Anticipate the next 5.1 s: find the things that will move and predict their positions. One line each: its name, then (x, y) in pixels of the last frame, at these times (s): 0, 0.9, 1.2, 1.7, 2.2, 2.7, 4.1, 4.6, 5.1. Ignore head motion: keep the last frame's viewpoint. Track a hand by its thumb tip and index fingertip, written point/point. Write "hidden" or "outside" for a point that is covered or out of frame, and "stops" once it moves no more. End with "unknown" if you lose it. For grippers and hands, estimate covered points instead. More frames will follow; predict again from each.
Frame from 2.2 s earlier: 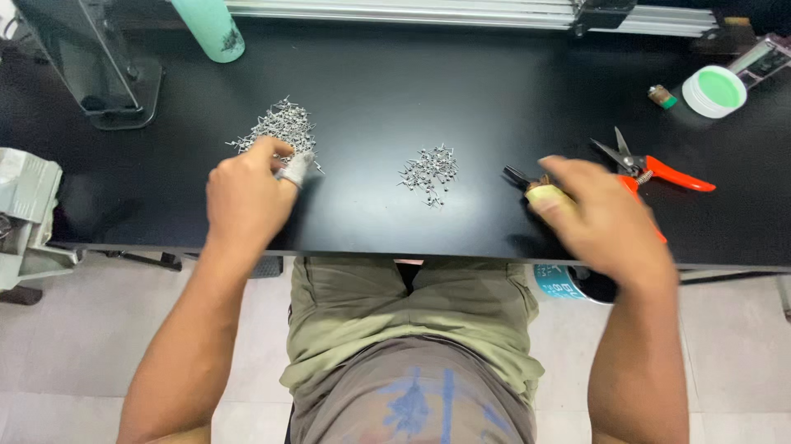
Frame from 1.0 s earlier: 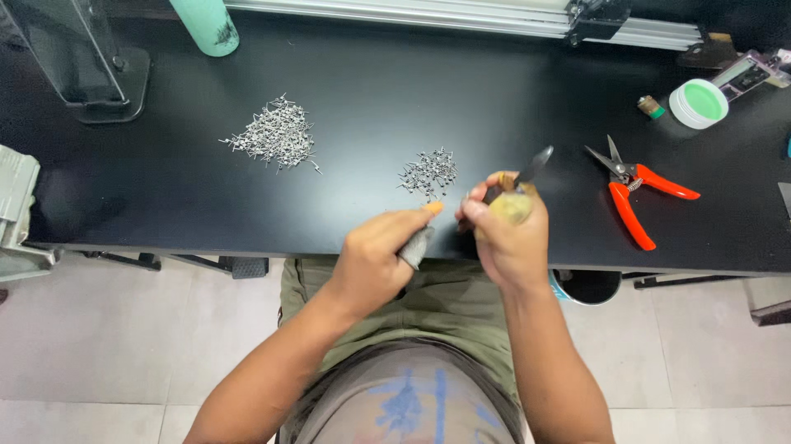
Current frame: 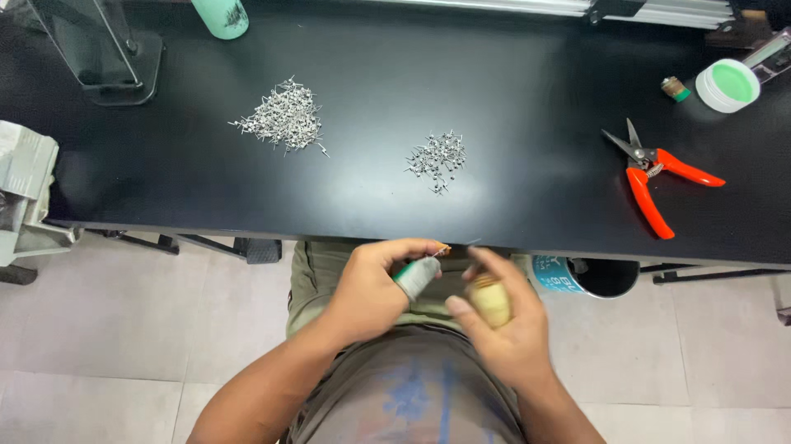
pliers with yellow padded handle: (488, 296) (475, 312) (472, 314) (470, 312) (471, 315) (469, 316) (476, 312) (467, 314) (482, 317)
green-handled pin vise: (404, 271) (404, 272) (404, 274) hidden hidden hidden (403, 282) (405, 274) (408, 290)
left hand: (437, 267)/(446, 251) (434, 269)/(445, 249) (440, 272)/(449, 253) (398, 278)/(438, 245) (419, 273)/(439, 263) (434, 272)/(445, 267) (428, 274)/(423, 248) (429, 260)/(433, 252) (404, 279)/(436, 274)
right hand: (454, 300)/(471, 252) (452, 316)/(458, 274) (454, 318)/(457, 275) (452, 318)/(456, 274) (455, 318)/(456, 274) (452, 321)/(454, 277) (455, 320)/(453, 278) (456, 318)/(461, 273) (462, 323)/(464, 281)

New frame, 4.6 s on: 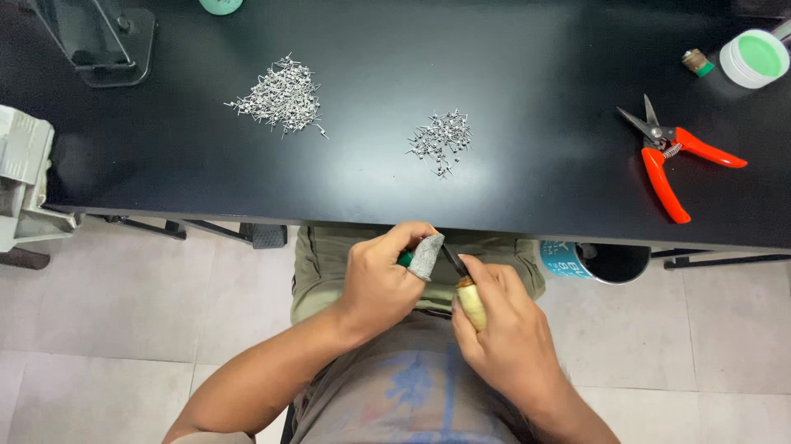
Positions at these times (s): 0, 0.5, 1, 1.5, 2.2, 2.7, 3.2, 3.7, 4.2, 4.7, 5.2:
pliers with yellow padded handle: (470, 300) (485, 303) (478, 303) (474, 306) (473, 309) (485, 304) (479, 306) (473, 300) (484, 321) (477, 320) (491, 165)
green-handled pin vise: (405, 259) (409, 275) (401, 261) (402, 260) (402, 260) hidden hidden hidden hidden hidden hidden
left hand: (431, 244)/(434, 236) (405, 263)/(438, 258) (437, 265)/(448, 247) (442, 256)/(452, 254) (428, 261)/(445, 243) (400, 265)/(438, 253) (435, 258)/(433, 248) (423, 263)/(429, 251) (402, 344)/(400, 345) (398, 338)/(393, 339) (288, 125)/(272, 108)
right hand: (459, 304)/(464, 258) (464, 309)/(467, 266) (457, 309)/(459, 265) (455, 312)/(461, 267) (455, 314)/(456, 273) (465, 311)/(464, 267) (460, 312)/(458, 269) (466, 299)/(461, 257) (472, 320)/(455, 312) (466, 326)/(449, 307) (471, 184)/(473, 147)

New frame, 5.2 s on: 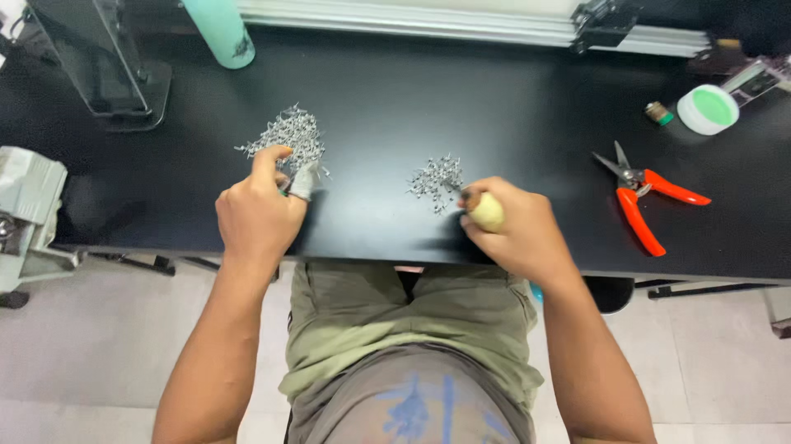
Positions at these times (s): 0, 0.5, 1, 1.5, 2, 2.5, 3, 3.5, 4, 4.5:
pliers with yellow padded handle: (482, 207) (475, 167) (489, 196) (507, 209) (495, 202) (511, 191) (529, 284) (500, 300) (477, 331) (478, 332)
green-handled pin vise: hidden (313, 200) (316, 203) (363, 210) (368, 211) (390, 230) (397, 250) (405, 270) (413, 289) hidden
small pile of dark metal pieces: (438, 180) (435, 181) (434, 186) (443, 192) stops
tiny silver metal piece: hidden hidden (338, 180) (370, 188) (399, 196) hidden hidden hidden (447, 272) (449, 268)
left hand: (297, 171)/(283, 157) (335, 184)/(324, 158) (338, 188)/(323, 160) (384, 201)/(383, 176) (390, 206)/(386, 185) (405, 230)/(418, 204) (456, 288)/(480, 282) (451, 293)/(466, 268) (442, 288)/(452, 270) (403, 289)/(441, 264)
right hand: (465, 224)/(466, 191) (468, 187)/(459, 159) (484, 217)/(465, 196) (489, 223)/(481, 202) (483, 215)/(484, 201) (490, 208)/(490, 181) (484, 284)/(507, 262) (468, 312)/(498, 256) (457, 334)/(460, 292) (460, 336)/(464, 292)

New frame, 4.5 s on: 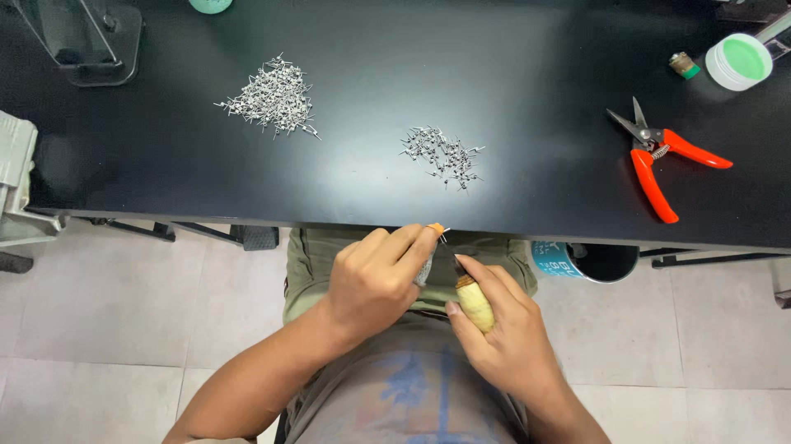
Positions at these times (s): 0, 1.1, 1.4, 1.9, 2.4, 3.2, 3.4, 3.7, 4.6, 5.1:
pliers with yellow padded handle: (473, 301) (470, 308) (472, 308) (476, 310) (476, 305) (481, 301) (475, 305) (474, 304) (490, 337) (485, 343)
left hand: (394, 256)/(434, 230) (429, 256)/(444, 245) (426, 264)/(445, 246) (415, 264)/(441, 241) (421, 269)/(447, 250) (393, 279)/(437, 247) (428, 262)/(430, 249) (434, 252)/(436, 253) (413, 350)/(410, 353) (404, 348)/(403, 351)
right hand: (454, 305)/(460, 259) (451, 313)/(454, 268) (451, 312)/(455, 266) (455, 316)/(457, 272) (455, 311)/(457, 268) (457, 309)/(458, 264) (454, 312)/(453, 268) (453, 309)/(454, 266) (480, 345)/(462, 328) (473, 349)/(456, 326)

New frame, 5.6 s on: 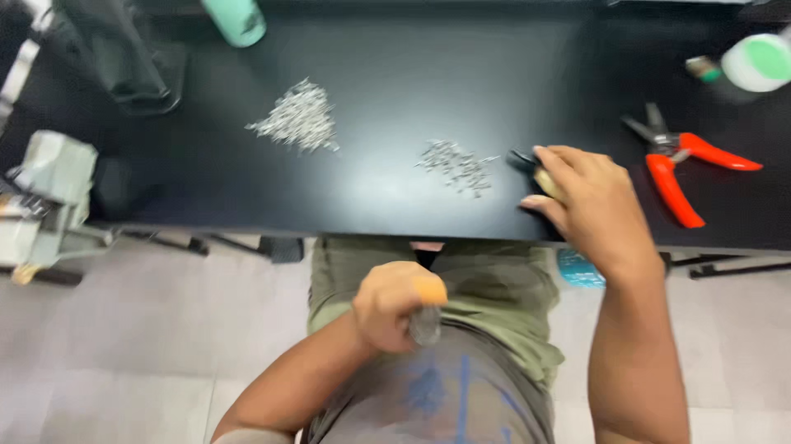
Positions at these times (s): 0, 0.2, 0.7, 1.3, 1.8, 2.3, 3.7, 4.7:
pliers with yellow padded handle: (546, 181) (562, 176) (562, 176) (562, 176) (562, 176) (562, 176) (550, 186) (476, 298)
red-handled snips: (669, 148) (669, 148) (490, 277) (475, 278) (475, 277) (661, 158) (651, 153) (651, 153)
green-handled pin vise: hidden (426, 261) (440, 272) (445, 275) (448, 276) (403, 239) hidden (400, 259)
left hand: (429, 310)/(435, 301) (435, 229)/(444, 225) (448, 232)/(452, 233) (452, 233)/(455, 242) (452, 231)/(457, 243) (414, 204)/(419, 204) (447, 237)/(463, 221) (434, 256)/(438, 238)
right hand: (528, 206)/(540, 151) (622, 166)/(668, 131) (485, 304)/(499, 241) (471, 298)/(483, 246) (473, 295)/(483, 247) (643, 169)/(677, 138) (497, 190)/(524, 165) (449, 302)/(458, 260)

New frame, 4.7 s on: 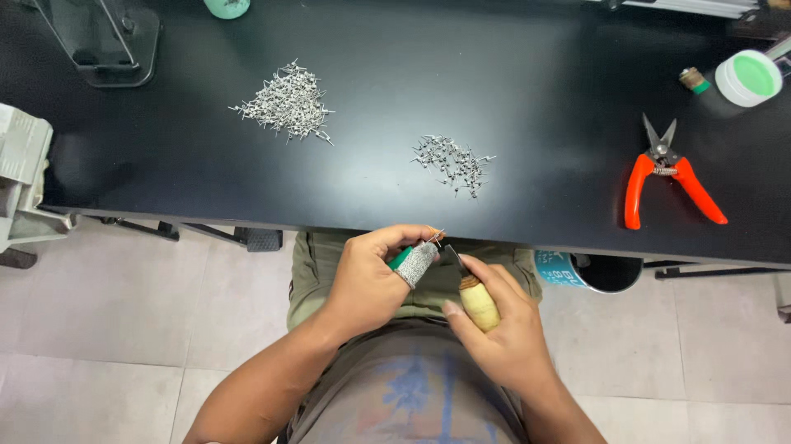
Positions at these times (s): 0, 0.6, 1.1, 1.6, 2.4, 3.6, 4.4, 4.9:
pliers with yellow padded handle: (477, 301) (474, 303) (474, 303) (475, 308) (473, 308) (482, 309) (516, 308) (494, 345)
tiny silver metal piece: (438, 237) (441, 242) (440, 241) (443, 246) (445, 251) hidden hidden hidden
left hand: (435, 256)/(441, 237) (433, 253)/(444, 240) (434, 249)/(444, 246) (434, 257)/(446, 245) (432, 265)/(447, 251) (434, 261)/(435, 250) (422, 334)/(428, 316) (403, 356)/(406, 351)
right hand: (448, 304)/(459, 260) (454, 306)/(457, 263) (456, 304)/(458, 258) (455, 308)/(459, 265) (452, 311)/(454, 266) (461, 314)/(458, 268) (507, 319)/(491, 297) (483, 343)/(458, 329)

